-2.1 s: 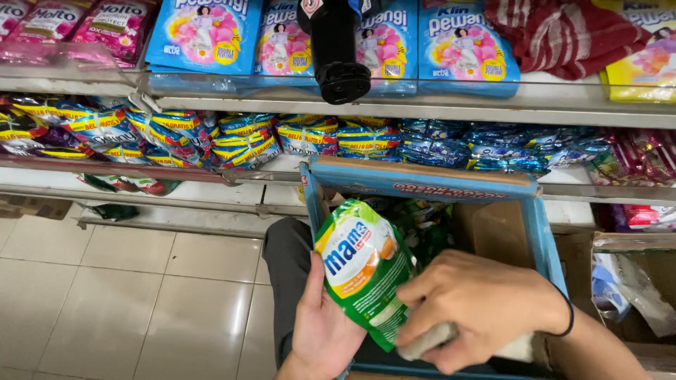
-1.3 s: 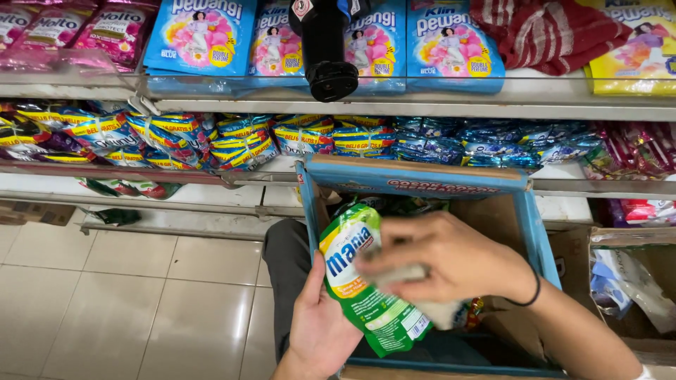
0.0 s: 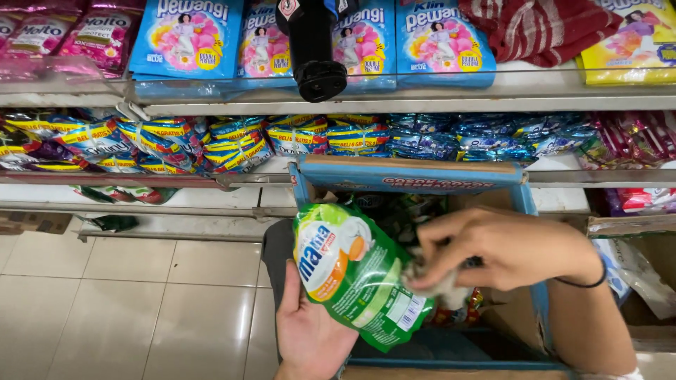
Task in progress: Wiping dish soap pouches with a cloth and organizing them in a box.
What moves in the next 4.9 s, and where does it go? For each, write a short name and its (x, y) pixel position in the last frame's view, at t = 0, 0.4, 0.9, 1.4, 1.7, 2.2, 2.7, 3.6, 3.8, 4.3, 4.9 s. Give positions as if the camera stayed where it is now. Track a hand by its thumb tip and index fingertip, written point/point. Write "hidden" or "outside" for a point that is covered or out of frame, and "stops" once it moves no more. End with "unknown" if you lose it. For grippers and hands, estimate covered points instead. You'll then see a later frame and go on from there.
green Mama Lemon dish soap pouch: (357, 274) (358, 272) (340, 262) (351, 272) (341, 262) (367, 280) (322, 267) (317, 267) (312, 262) (313, 259) (317, 264)
beige cloth: (441, 283) (405, 254) (377, 301) (428, 281) (387, 297) (428, 230) (422, 261) (394, 264) (401, 226) (390, 281) (418, 302)
left hand: (291, 263)/(336, 237) (288, 261)/(336, 232) (317, 268)/(358, 248) (288, 258)/(349, 228) (291, 262)/(351, 235) (301, 255)/(365, 229) (305, 286)/(318, 222) (317, 280)/(331, 234) (313, 276)/(327, 247) (324, 272)/(329, 234) (346, 278)/(337, 229)
right hand: (453, 293)/(411, 292) (412, 272)/(378, 260) (399, 329)/(366, 321) (464, 326)/(444, 324) (421, 367)/(387, 348) (460, 243)/(439, 249) (433, 296)/(427, 271) (383, 310)/(362, 296) (386, 258)/(378, 242) (371, 312)/(362, 295) (397, 358)/(418, 359)

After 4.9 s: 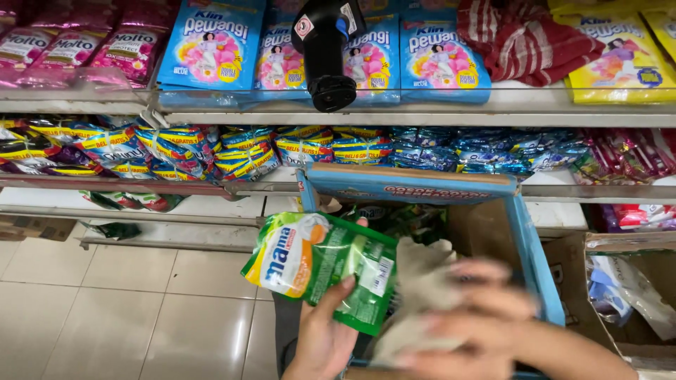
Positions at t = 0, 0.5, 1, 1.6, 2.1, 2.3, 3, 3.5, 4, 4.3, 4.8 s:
green Mama Lemon dish soap pouch: (322, 267) (330, 273) (321, 298) (318, 270) (354, 269) (358, 277) (379, 285) (367, 290) (382, 319) (389, 326) (388, 324)
beige cloth: (417, 301) (390, 215) (408, 330) (440, 300) (435, 36) (388, 65) stops
red striped cloth: (526, 44) (526, 44) (526, 44) (526, 44) (526, 44) (526, 44) (526, 44) (432, 195) (355, 262) (356, 269) (371, 259)
left hand: (350, 281)/(342, 235) (348, 291)/(347, 256) (357, 302)/(320, 252) (343, 284)/(330, 255) (331, 269)/(341, 245) (316, 266)/(351, 248) (333, 261)/(377, 248) (308, 268)/(362, 254) (332, 281)/(371, 266) (328, 294)/(363, 274) (349, 287)/(383, 275)
right hand: (398, 350)/(417, 345) (424, 221)/(391, 213) (404, 262)/(370, 261) (378, 281)/(394, 270) outside outside (533, 33)/(588, 9) (448, 219)/(471, 167) (375, 313)/(360, 276) (368, 314)/(362, 281) (371, 300)/(357, 269)

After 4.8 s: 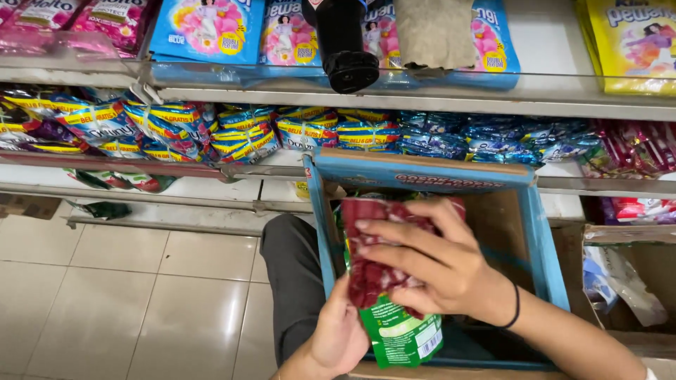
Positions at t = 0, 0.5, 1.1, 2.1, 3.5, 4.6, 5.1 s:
green Mama Lemon dish soap pouch: (393, 311) (383, 297) (375, 244) (357, 248) (338, 261) (376, 251) (359, 254)
red striped cloth: (389, 248) (391, 238) (392, 281) (396, 283) (400, 268) (403, 288) (408, 288)
left hand: (352, 272)/(387, 260) (346, 269)/(382, 255) (330, 280)/(368, 266) (306, 269)/(357, 255) (301, 272)/(340, 241) (332, 278)/(375, 260) (346, 264)/(367, 251)
right hand: (381, 289)/(367, 257) (389, 272)/(384, 233) (375, 339)/(359, 310) (368, 350)/(354, 307) (398, 308)/(391, 273) (382, 360)/(367, 337) (384, 368)/(376, 343)

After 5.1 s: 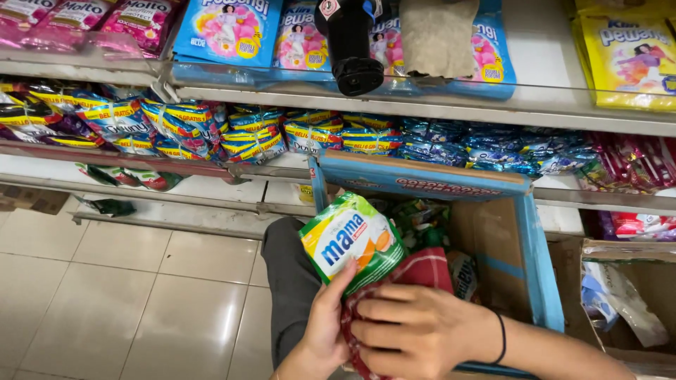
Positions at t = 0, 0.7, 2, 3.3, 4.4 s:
green Mama Lemon dish soap pouch: (359, 256) (342, 254) (367, 252) (346, 257) (342, 254)
red striped cloth: (407, 290) (410, 283) (401, 309) (427, 308) (437, 277)
left hand: (346, 265)/(367, 254) (327, 251)/(364, 234) (346, 269)/(378, 261) (310, 256)/(343, 232) (297, 254)/(330, 222)
right hand: (381, 369)/(374, 343) (406, 323)/(398, 293) (394, 345)/(385, 319) (408, 345)/(401, 321) (399, 273)/(409, 257)

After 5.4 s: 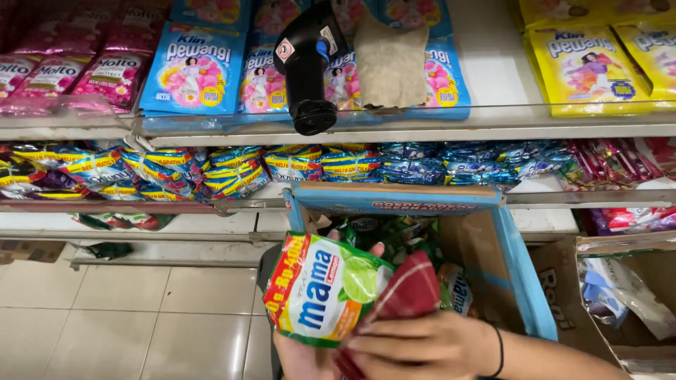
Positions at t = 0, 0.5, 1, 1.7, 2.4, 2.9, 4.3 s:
green Mama Lemon dish soap pouch: (336, 293) (327, 296) (327, 294) (335, 292) (338, 297) (357, 316) (358, 320)
red striped cloth: (399, 306) (392, 314) (401, 304) (379, 283) (352, 287) (330, 282) (346, 296)
left hand: (280, 274)/(326, 237) (271, 288)/(326, 242) (264, 283)/(317, 238) (283, 285)/(326, 249) (300, 290)/(340, 260) (306, 286)/(345, 254) (303, 287)/(347, 259)
right hand: outside/(376, 349) (379, 349)/(361, 329) (400, 318)/(391, 284) (381, 306)/(361, 279) (354, 305)/(339, 273) (338, 293)/(312, 261) (358, 306)/(327, 275)

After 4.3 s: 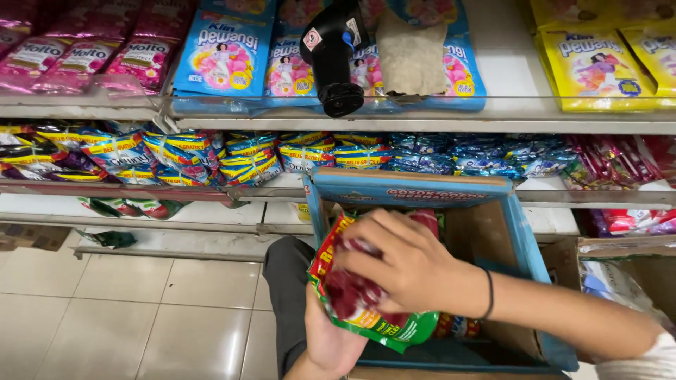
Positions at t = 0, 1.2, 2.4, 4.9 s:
green Mama Lemon dish soap pouch: (368, 306) (357, 280) (346, 261) (345, 256)
red striped cloth: (361, 277) (504, 56) stops
left hand: (314, 273)/(357, 247) (298, 263)/(344, 227) (356, 277)/(359, 240) (366, 281)/(364, 249)
right hand: (369, 291)/(341, 257) (376, 64)/(400, 30) (371, 227)/(351, 212) unknown

